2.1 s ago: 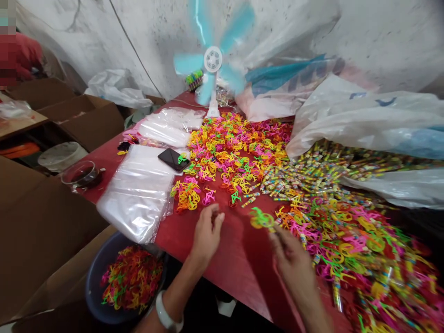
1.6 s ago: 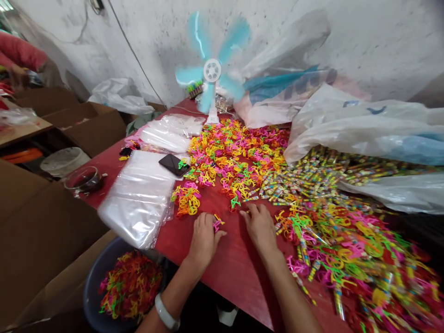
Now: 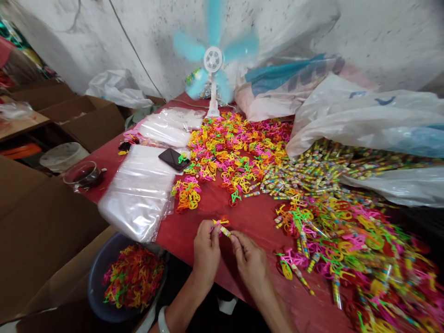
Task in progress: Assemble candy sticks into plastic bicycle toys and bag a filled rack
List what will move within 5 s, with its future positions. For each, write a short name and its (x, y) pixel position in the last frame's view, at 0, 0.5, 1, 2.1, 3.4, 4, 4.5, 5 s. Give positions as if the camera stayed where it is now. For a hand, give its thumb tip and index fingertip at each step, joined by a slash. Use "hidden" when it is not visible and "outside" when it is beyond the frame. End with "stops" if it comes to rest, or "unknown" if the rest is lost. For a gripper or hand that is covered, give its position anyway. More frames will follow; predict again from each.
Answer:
green toy bicycle with red wheels: hidden hidden hidden (229, 222) (242, 230) (235, 246) (241, 245) (244, 246)
candy stick: hidden hidden hidden (239, 222) (252, 233) (246, 245) (250, 243) (252, 240)
yellow toy bicycle with green handlebar: hidden hidden hidden (222, 211) (234, 213) (228, 224) (230, 221) (234, 227)
left hand: (216, 225)/(220, 230) (220, 226)/(220, 235) (204, 216)/(204, 207) (231, 216)/(231, 222) (231, 218)/(240, 226) (230, 218)/(229, 222) (233, 217)/(232, 223) (238, 219)/(240, 227)
right hand: (234, 238)/(225, 234) (232, 236)/(223, 234) (269, 209)/(258, 199) (239, 224)/(240, 222) (254, 233)/(249, 233) (249, 240)/(246, 251) (250, 237)/(247, 245) (254, 236)/(251, 238)

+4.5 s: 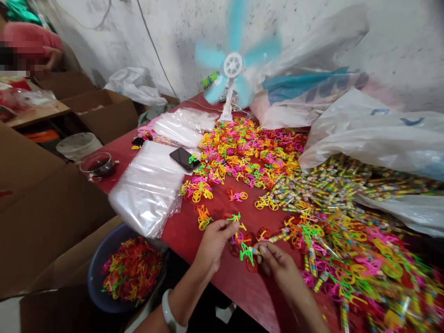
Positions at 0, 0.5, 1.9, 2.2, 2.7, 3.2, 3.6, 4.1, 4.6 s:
green toy bicycle with red wheels: (246, 253) (249, 254) (263, 265) (257, 261) (260, 264) (263, 278) (253, 286) (253, 248) (259, 250)
yellow toy bicycle with green handlebar: (238, 227) (242, 233) (252, 244) (253, 244) (250, 261) (238, 276) (228, 269) (235, 251) (239, 254)
left hand: (242, 223)/(239, 229) (247, 226)/(247, 234) (249, 247)/(255, 242) (253, 248)/(256, 240) (251, 243)/(248, 244) (251, 263)/(248, 261) (244, 267)/(240, 261) (240, 233)/(238, 238) (245, 239)/(244, 244)
right hand: (257, 245)/(252, 254) (261, 245)/(257, 246) (261, 249)/(256, 247) (262, 249)/(259, 246) (261, 250)/(258, 247) (253, 254)/(254, 264) (245, 255)/(245, 273) (245, 256)/(245, 238) (254, 248)/(248, 244)

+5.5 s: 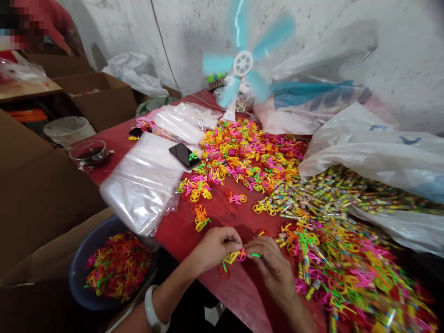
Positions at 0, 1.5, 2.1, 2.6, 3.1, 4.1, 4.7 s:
green toy bicycle with red wheels: (255, 255) hidden (247, 262) (240, 269) (238, 266) (242, 266) (242, 269)
yellow toy bicycle with green handlebar: (232, 258) (237, 265) (236, 267) (235, 261) (234, 257) (234, 260) (234, 264)
left hand: (242, 250)/(241, 252) (240, 250)/(241, 252) (238, 251)/(239, 258) (235, 251)/(244, 257) (236, 259)/(237, 250) (237, 254)/(235, 250) (239, 251)/(235, 250)
right hand: (251, 254)/(245, 254) (253, 268)/(240, 259) (246, 266)/(241, 246) (241, 256)/(241, 255) (241, 256)/(239, 259) stops

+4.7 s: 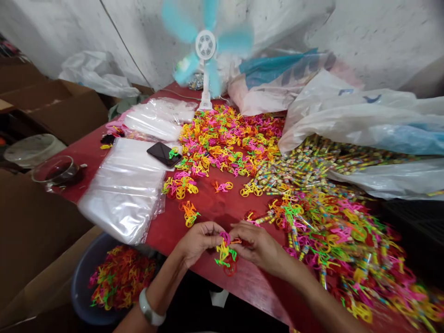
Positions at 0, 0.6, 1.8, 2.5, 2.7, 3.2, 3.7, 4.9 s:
green toy bicycle with red wheels: (233, 254) (239, 266) (228, 240) (250, 225) (283, 210) (261, 205) stops
candy stick: hidden (258, 265) (241, 243) (262, 229) hidden hidden hidden hidden
yellow toy bicycle with green handlebar: (224, 252) (228, 254) (217, 232) (211, 241) (211, 235) (221, 221) (211, 226) (215, 226)
left hand: (227, 239)/(225, 238) (231, 254)/(233, 247) (222, 237)/(228, 232) (219, 227)/(219, 226) (213, 222)/(215, 220) (224, 230)/(215, 214) (213, 223)/(208, 221) (217, 225)/(216, 230)
right hand: (229, 243)/(228, 245) (232, 256)/(233, 253) (235, 256)/(228, 228) (246, 228)/(246, 222) (279, 213)/(280, 199) (226, 232)/(219, 221) (269, 183)/(261, 171) (233, 217)/(229, 214)

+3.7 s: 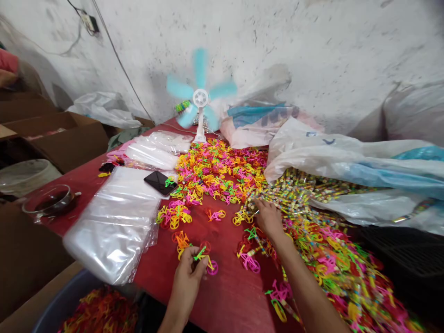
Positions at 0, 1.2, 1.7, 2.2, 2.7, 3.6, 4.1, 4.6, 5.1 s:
yellow toy bicycle with green handlebar: (206, 259) (210, 259) (216, 267) (218, 269) hidden hidden hidden hidden hidden
candy stick: hidden (232, 249) (226, 268) (224, 282) hidden hidden hidden hidden hidden
yellow toy bicycle with yellow wheels: (242, 217) (242, 217) (242, 217) (242, 217) (224, 224) (216, 241) (223, 256) (223, 257) (220, 262)
candy stick: hidden hidden hidden hidden hidden (229, 225) (233, 262) (229, 268) (224, 275)
left hand: (208, 256)/(203, 253) (212, 257)/(211, 263) (217, 260)/(214, 268) (217, 269)/(213, 277) (217, 229)/(221, 224) (216, 247)/(216, 236) (223, 251)/(219, 254) (219, 255)/(217, 260) (216, 265)/(215, 268)
right hand: (261, 212)/(254, 200) (228, 248)/(224, 244) (225, 270)/(218, 265) (222, 285)/(215, 282) (276, 233)/(265, 227) (233, 226)/(231, 224) (236, 270)/(230, 258) unknown

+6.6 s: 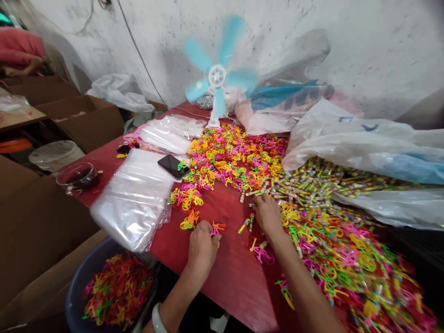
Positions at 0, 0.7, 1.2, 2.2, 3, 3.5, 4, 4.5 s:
candy stick: (254, 205) (230, 240) (226, 244) hidden hidden hidden hidden hidden
orange toy bicycle: (190, 220) (190, 220) (190, 220) (202, 226) (225, 237) (233, 246) (229, 240) (230, 241)
candy stick: (244, 226) (244, 226) (244, 226) (239, 222) (233, 241) (240, 243) stops
left hand: (214, 235)/(213, 232) (223, 231)/(221, 236) (216, 236)/(218, 241) (201, 223)/(200, 222) (224, 238)/(225, 240) (228, 247)/(231, 249) (224, 239)/(227, 242) (224, 243)/(227, 247)
right hand: (255, 204)/(251, 203) (233, 241)/(227, 238) (229, 251)/(221, 244) (239, 220)/(242, 223) (235, 245)/(232, 243) (239, 241)/(235, 242) (240, 247)/(235, 247) (238, 246)/(236, 250)

